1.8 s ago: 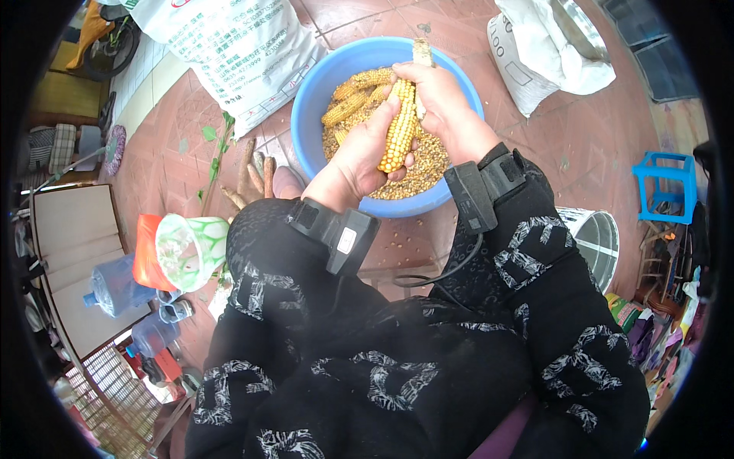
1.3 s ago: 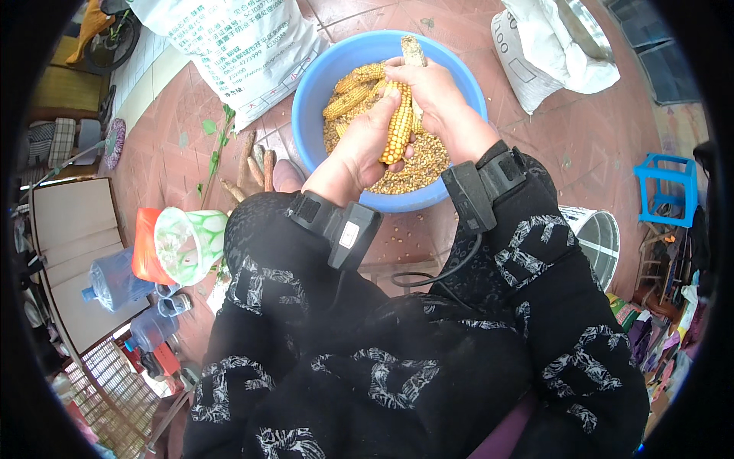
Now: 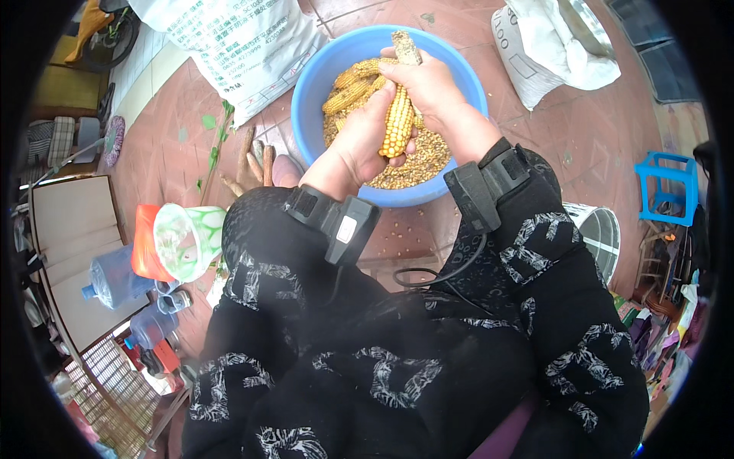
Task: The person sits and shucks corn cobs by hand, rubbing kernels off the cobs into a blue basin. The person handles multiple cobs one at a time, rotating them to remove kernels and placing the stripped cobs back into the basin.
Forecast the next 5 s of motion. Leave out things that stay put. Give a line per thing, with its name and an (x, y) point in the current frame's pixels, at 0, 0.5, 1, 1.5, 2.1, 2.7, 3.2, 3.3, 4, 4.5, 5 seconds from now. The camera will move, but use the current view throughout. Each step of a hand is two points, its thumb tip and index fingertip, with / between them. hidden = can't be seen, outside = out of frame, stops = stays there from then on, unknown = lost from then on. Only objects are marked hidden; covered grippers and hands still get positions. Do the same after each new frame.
partly shelled yellow corn ear: (398, 117) (384, 100) (394, 107) (397, 120) (401, 99) (399, 105) (401, 107) (398, 106) (400, 108) (404, 94) (377, 87)
pale bare corn cob: (409, 62) (426, 64) (427, 56) (416, 58) (436, 52) (432, 52) (430, 50) (431, 48) (428, 48) (443, 50) (414, 57)
left hand: (387, 84)/(414, 104) (367, 70)/(407, 82) (391, 78)/(414, 94) (400, 88)/(396, 94) (384, 75)/(421, 85) (389, 83)/(417, 92) (395, 83)/(416, 96) (390, 82)/(418, 94) (394, 98)/(416, 99) (383, 81)/(420, 88) (362, 68)/(389, 74)
right hand: (381, 62)/(383, 52) (397, 52)/(390, 58) (395, 56)/(395, 57) (387, 63)/(386, 65) (406, 46)/(401, 49) (402, 46)/(404, 54) (400, 54)/(403, 55) (401, 53)/(403, 55) (396, 55)/(405, 55) (408, 44)/(407, 46) (391, 74)/(394, 43)

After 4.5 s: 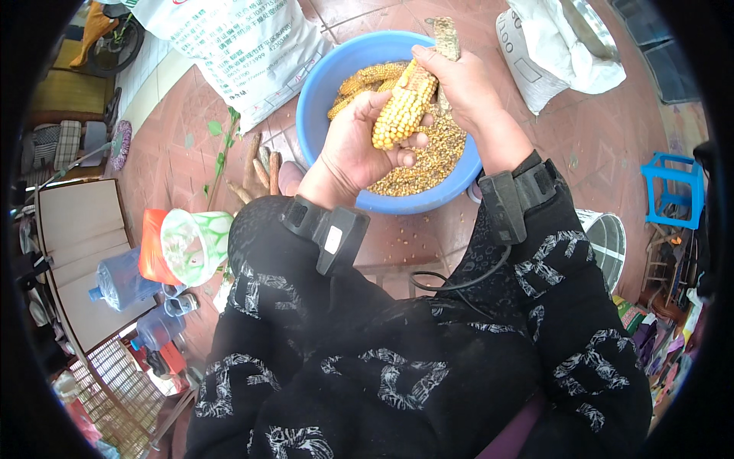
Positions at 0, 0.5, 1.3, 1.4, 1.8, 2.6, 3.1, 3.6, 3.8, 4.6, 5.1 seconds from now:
partly shelled yellow corn ear: (406, 103) (379, 96) (384, 94) (387, 96) (393, 117) (397, 110) (390, 104) (395, 116) (383, 105) (390, 111) (383, 107)
pale bare corn cob: (445, 57) (416, 66) (434, 63) (424, 71) (407, 71) (413, 81) (410, 84) (410, 87) (400, 95) (411, 92) (412, 83)
left hand: (385, 91)/(423, 97) (364, 77)/(392, 83) (377, 80)/(394, 85) (384, 80)/(402, 87) (379, 83)/(407, 103) (384, 81)/(413, 100) (377, 80)/(410, 95) (382, 89)/(409, 100) (368, 81)/(394, 85) (373, 90)/(394, 96) (362, 83)/(398, 96)
right hand: (410, 53)/(409, 54) (393, 84)/(396, 51) (407, 54)/(405, 53) (402, 56)/(398, 59) (383, 66)/(386, 75) (396, 54)/(388, 72) (391, 55)/(383, 72) (390, 66)/(387, 84) (381, 69)/(381, 86) (390, 72)/(394, 92) (393, 62)/(386, 74)

